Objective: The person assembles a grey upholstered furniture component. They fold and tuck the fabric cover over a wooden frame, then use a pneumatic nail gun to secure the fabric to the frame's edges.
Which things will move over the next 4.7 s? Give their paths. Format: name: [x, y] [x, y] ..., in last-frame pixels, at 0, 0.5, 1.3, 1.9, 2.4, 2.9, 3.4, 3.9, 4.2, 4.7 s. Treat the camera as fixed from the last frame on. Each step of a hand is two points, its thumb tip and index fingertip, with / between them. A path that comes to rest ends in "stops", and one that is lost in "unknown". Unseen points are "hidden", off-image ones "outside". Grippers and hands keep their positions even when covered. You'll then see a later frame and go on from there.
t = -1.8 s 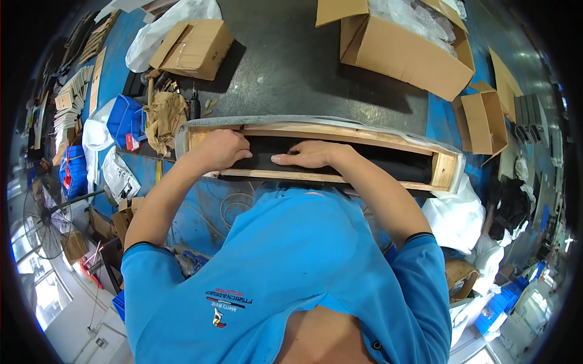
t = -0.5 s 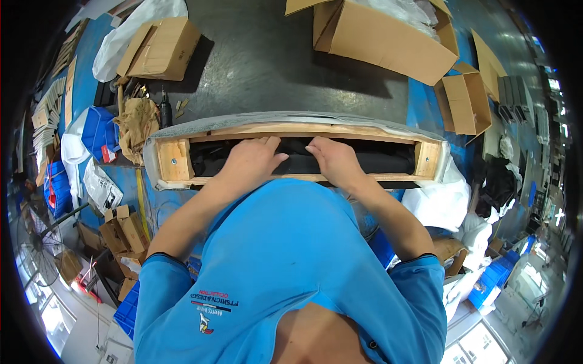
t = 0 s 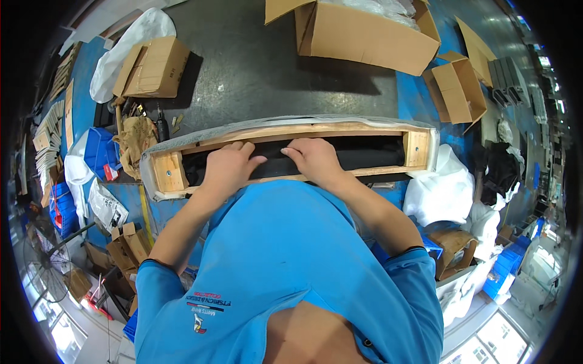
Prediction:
grey upholstered wooden frame: [290, 157] [294, 157] [289, 157] [294, 151] [291, 130] [289, 128] [291, 131] [292, 129] [291, 129] [287, 131]
left hand: [262, 157]/[254, 151] [257, 153]/[257, 148] [261, 154]/[264, 149] [257, 146]/[255, 139] [227, 133]/[219, 129] [221, 123]/[213, 121] [273, 121]/[267, 113] [276, 120]/[274, 110] [278, 121]/[267, 112] [267, 124]/[256, 116]
right hand: [282, 155]/[290, 154] [322, 151]/[325, 151] [349, 148]/[347, 143] [362, 136]/[364, 131] [358, 109]/[361, 109] [362, 108]/[366, 108] [362, 111]/[368, 111] [362, 111]/[370, 111] [351, 109]/[360, 109] [326, 119]/[328, 114]

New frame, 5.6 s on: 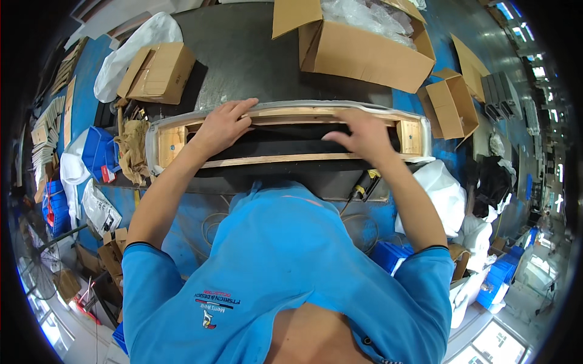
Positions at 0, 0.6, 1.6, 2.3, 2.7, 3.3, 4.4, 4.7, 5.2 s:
grey upholstered wooden frame: [288, 137] [287, 136] [292, 130] [315, 140] [314, 141] [281, 135] [264, 129] [264, 128] [268, 126]
yellow pneumatic nail gun: [366, 184] [366, 184] [366, 184] [366, 184] [360, 173] [331, 130] [299, 122] stops
left hand: [248, 130]/[241, 123] [246, 126]/[237, 121] [265, 119]/[292, 115] [240, 122]/[260, 119] [247, 116]/[267, 117] [276, 118]/[301, 116] [254, 113]/[256, 102] [233, 134]/[227, 121] [222, 124]/[217, 120]
right hand: [332, 130]/[344, 119] [343, 121]/[350, 120] [344, 111]/[350, 111] [335, 195]/[348, 193] [352, 190]/[356, 192] [335, 138]/[337, 139] [297, 121]/[304, 127] [294, 117]/[303, 124] [293, 118]/[302, 124]

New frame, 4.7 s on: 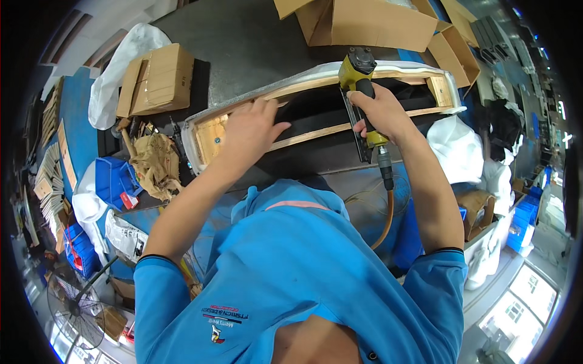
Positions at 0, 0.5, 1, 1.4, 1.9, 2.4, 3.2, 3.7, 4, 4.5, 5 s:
grey upholstered wooden frame: [314, 109] [315, 106] [307, 110] [293, 114] [321, 109] [322, 107] [321, 104] [321, 105] [324, 103] [318, 106] [314, 106]
yellow pneumatic nail gun: [361, 96] [358, 95] [344, 101] [310, 106] [306, 104] [303, 103] [303, 104] [304, 105] [291, 106] [261, 118] [287, 114]
left hand: [281, 121]/[271, 109] [263, 113]/[258, 110] [263, 109]/[258, 104] [266, 109]/[260, 103] [249, 124]/[244, 116] [241, 124]/[237, 112] [239, 131]/[231, 123] [236, 122]/[234, 110] [237, 115]/[235, 107] [237, 117]/[237, 106] [218, 109]/[217, 100]
right hand: [349, 92]/[354, 99] [347, 95]/[352, 98] [331, 100]/[336, 105] [298, 110]/[305, 111] [294, 108]/[301, 114] [292, 108]/[298, 115] [291, 111]/[299, 115] [289, 111]/[298, 112] [277, 116]/[282, 117] [247, 128]/[256, 127] [272, 127]/[286, 118]

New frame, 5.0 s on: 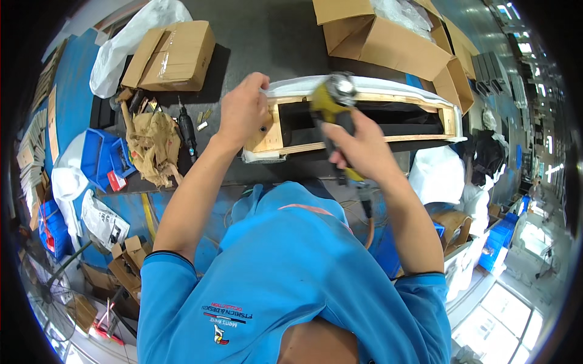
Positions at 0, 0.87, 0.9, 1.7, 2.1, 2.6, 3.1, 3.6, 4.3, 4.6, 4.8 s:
grey upholstered wooden frame: [360, 116] [366, 121] [373, 119] [408, 120] [414, 122] [392, 126] [378, 125] [374, 125] [378, 122] stops
yellow pneumatic nail gun: [339, 118] [453, 170] [453, 169] [379, 159] [395, 164] stops
left hand: [262, 96]/[266, 86] [313, 161]/[297, 128] [334, 154]/[320, 125] [420, 127]/[421, 122] [425, 131]/[432, 128] [431, 135]/[430, 122] [432, 147]/[419, 126] [431, 146]/[421, 136] [420, 115]/[425, 109] [420, 114]/[424, 108] [417, 113]/[424, 103]
right hand: [329, 127]/[334, 121] [451, 172]/[448, 171] [451, 171]/[448, 170] [377, 160]/[383, 150] [417, 174]/[415, 176] [427, 113]/[426, 107] [430, 113]/[429, 108] [429, 125]/[427, 118] [428, 114]/[427, 113] stops

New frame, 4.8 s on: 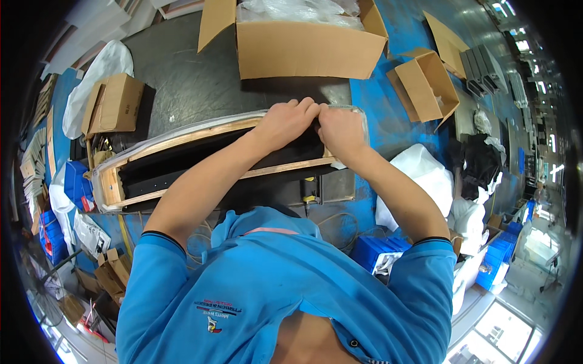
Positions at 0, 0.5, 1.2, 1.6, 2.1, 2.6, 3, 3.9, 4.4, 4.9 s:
grey upholstered wooden frame: [226, 153] [234, 150] [231, 151] [262, 144] [256, 149] [228, 148] [220, 156] [211, 163] [205, 163] [199, 162]
yellow pneumatic nail gun: [311, 188] [311, 188] [311, 188] [308, 196] [314, 192] [339, 150] [331, 139] [316, 137] [279, 143] [252, 145]
left hand: [302, 128]/[310, 112] [306, 124]/[315, 105] [310, 121]/[309, 104] [302, 125]/[303, 105] [306, 121]/[301, 103] [318, 120]/[313, 101] [296, 125]/[312, 106] [265, 128]/[265, 111] [233, 133]/[236, 113] [190, 142]/[195, 120]
right hand: [319, 124]/[323, 119] [323, 134]/[329, 132] [309, 179]/[314, 176] [290, 197]/[303, 191] [303, 198]/[314, 195] [330, 150]/[337, 147] [319, 135]/[327, 135] [300, 134]/[308, 137] [264, 142]/[274, 139] [236, 145]/[250, 145]

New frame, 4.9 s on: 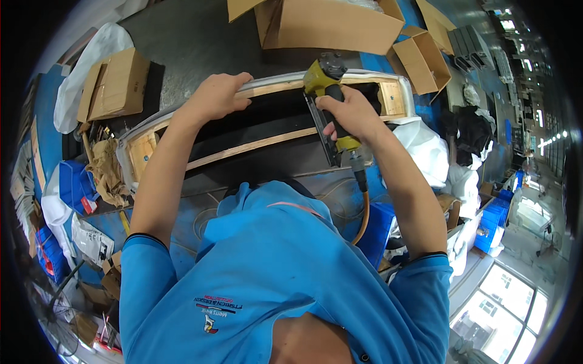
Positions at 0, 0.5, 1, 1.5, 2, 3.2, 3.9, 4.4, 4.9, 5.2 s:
grey upholstered wooden frame: [264, 120] [244, 125] [243, 123] [250, 119] [275, 116] [284, 104] [355, 130] [322, 124] [306, 118] [315, 119]
yellow pneumatic nail gun: [330, 100] [330, 107] [326, 103] [321, 103] [322, 103] [399, 174] [344, 145] [373, 157] stops
left hand: [245, 102]/[249, 80] [122, 120]/[121, 113] [158, 135]/[155, 127] [201, 177]/[180, 141] [183, 196]/[167, 148] [362, 133]/[358, 111] [347, 169]/[352, 142] [398, 154]/[398, 146] [390, 142]/[390, 139] [384, 140]/[387, 138]
right hand: [318, 99]/[322, 102] [319, 100]/[322, 103] [312, 100]/[317, 101] [306, 101]/[313, 102] [308, 108]/[312, 101] [394, 173]/[394, 170] [340, 151]/[346, 141] [402, 155]/[390, 137] [399, 148]/[387, 136] [395, 144]/[386, 135]

